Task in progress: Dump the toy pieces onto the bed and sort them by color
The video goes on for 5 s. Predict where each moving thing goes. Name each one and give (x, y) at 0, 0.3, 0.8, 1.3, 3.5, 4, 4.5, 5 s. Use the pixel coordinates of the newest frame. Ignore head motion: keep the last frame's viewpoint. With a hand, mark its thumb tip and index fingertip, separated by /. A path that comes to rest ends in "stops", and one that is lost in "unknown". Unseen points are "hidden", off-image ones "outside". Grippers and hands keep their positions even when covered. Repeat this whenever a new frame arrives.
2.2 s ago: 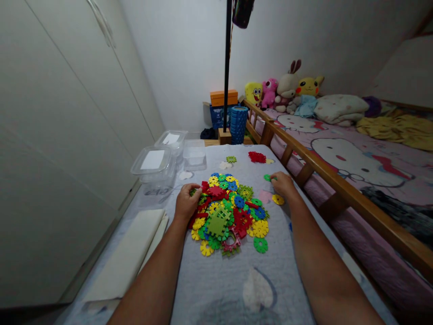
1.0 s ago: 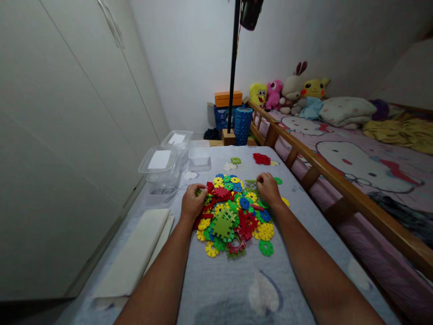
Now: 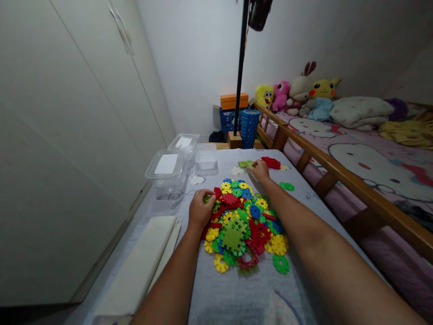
yellow snowflake disc: hidden hidden hidden hidden hidden (239, 188) (240, 190) (284, 188)
right hand: (248, 168)/(252, 167) (249, 168)/(248, 166) (258, 181)/(257, 180) (266, 200)/(264, 198) (244, 184)/(239, 182) (240, 189)/(236, 188) (240, 191)/(239, 188) (285, 186)/(285, 183)

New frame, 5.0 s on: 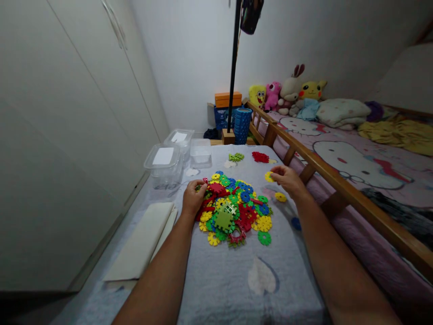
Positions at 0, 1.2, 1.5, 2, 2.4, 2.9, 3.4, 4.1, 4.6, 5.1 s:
yellow snowflake disc: (269, 177) (279, 195) stops
green snowflake disc: (262, 200) (262, 200) (263, 198) (271, 178) stops
right hand: (270, 175)/(271, 173) (271, 195)/(267, 191) (264, 202)/(257, 201) (275, 178)/(273, 178) (278, 179)/(276, 180) (249, 200)/(248, 191) (237, 196)/(234, 194) (241, 186)/(241, 184) (240, 182)/(241, 183) (241, 182)/(240, 180)

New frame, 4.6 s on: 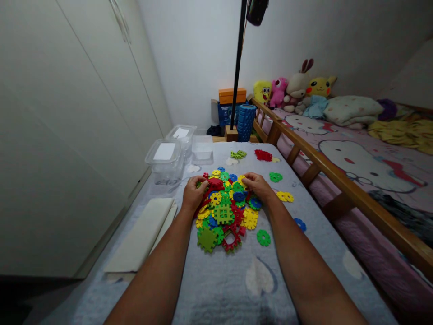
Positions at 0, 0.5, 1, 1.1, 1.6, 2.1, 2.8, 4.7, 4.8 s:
yellow snowflake disc: (242, 181) (242, 183) (270, 181) (276, 188) (279, 197) (283, 197) stops
blue snowflake disc: (256, 202) (256, 202) (256, 202) (256, 202) (256, 202) (256, 201) (261, 196) (297, 223) (297, 223)
green snowflake disc: hidden hidden hidden hidden hidden hidden (257, 203) (267, 196) (275, 186)
left hand: (207, 182)/(206, 182) (207, 182)/(206, 182) (207, 182)/(206, 182) (207, 182)/(207, 182) (207, 182)/(207, 182) (207, 182)/(207, 182) (207, 182)/(207, 182) (199, 180)/(196, 178) (198, 183)/(193, 178)
right hand: (241, 180)/(242, 181) (242, 180)/(242, 178) (270, 178)/(269, 177) (277, 184)/(277, 183) (283, 191)/(279, 190) (254, 203)/(254, 197) (262, 192)/(261, 190) (268, 195)/(270, 195) (276, 187)/(278, 186)

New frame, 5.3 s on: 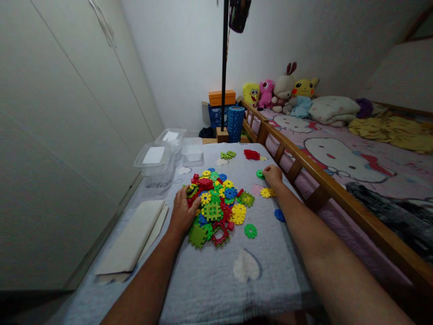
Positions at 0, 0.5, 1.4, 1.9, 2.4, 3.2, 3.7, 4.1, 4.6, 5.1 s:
olive green lattice square: (246, 200) (246, 197) (246, 177) (234, 163) (228, 155) stops
left hand: (198, 198)/(192, 186) (199, 200)/(192, 188) (199, 195)/(194, 185) (197, 193)/(190, 183) (197, 194)/(191, 183) (202, 200)/(196, 187) (209, 213)/(198, 188) (207, 208)/(197, 187) (200, 200)/(196, 186) (195, 222)/(185, 189)
right hand: (264, 173)/(265, 172) (245, 202)/(243, 191) (248, 174)/(244, 174) (234, 164)/(238, 161) (230, 148)/(231, 150) (228, 190)/(230, 180) (215, 195)/(219, 180) (227, 223)/(230, 192) (211, 230)/(212, 204) (198, 191)/(199, 180)

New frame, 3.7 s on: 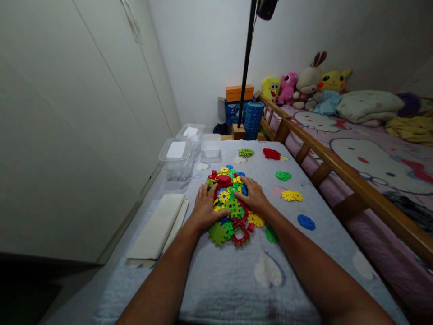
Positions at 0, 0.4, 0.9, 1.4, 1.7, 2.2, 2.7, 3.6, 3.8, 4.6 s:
red lattice square: hidden hidden hidden hidden hidden hidden hidden (257, 178) (261, 175) (275, 154)
left hand: (228, 211)/(218, 185) (227, 206)/(217, 184) (221, 197)/(216, 183) (216, 219)/(205, 184) (221, 241)/(219, 194) (227, 213)/(219, 187) (225, 199)/(218, 184) (221, 180)/(217, 175) stops
right hand: (235, 193)/(238, 178) (247, 223)/(251, 191) (231, 228)/(232, 202) (219, 188)/(219, 177) (228, 181)/(225, 179) (248, 176)/(246, 178) (236, 182)/(229, 178) (256, 171)/(255, 172) (261, 167)/(263, 169) (277, 152)/(280, 148)

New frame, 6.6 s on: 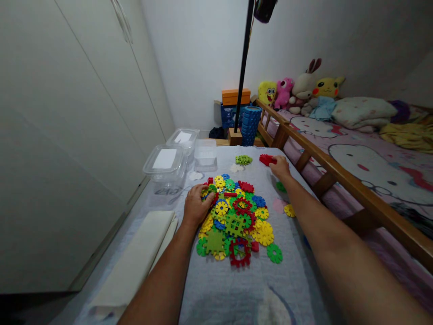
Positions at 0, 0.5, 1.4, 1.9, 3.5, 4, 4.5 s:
red toothed piece: (246, 187) (246, 186) (281, 157) (275, 158) (282, 164) (277, 163) (275, 163)
right hand: (271, 165)/(269, 161) (246, 191)/(246, 185) (279, 160)/(282, 160) (274, 161)/(272, 158) (284, 166)/(286, 165) (283, 166)/(280, 165) (281, 165)/(282, 157)

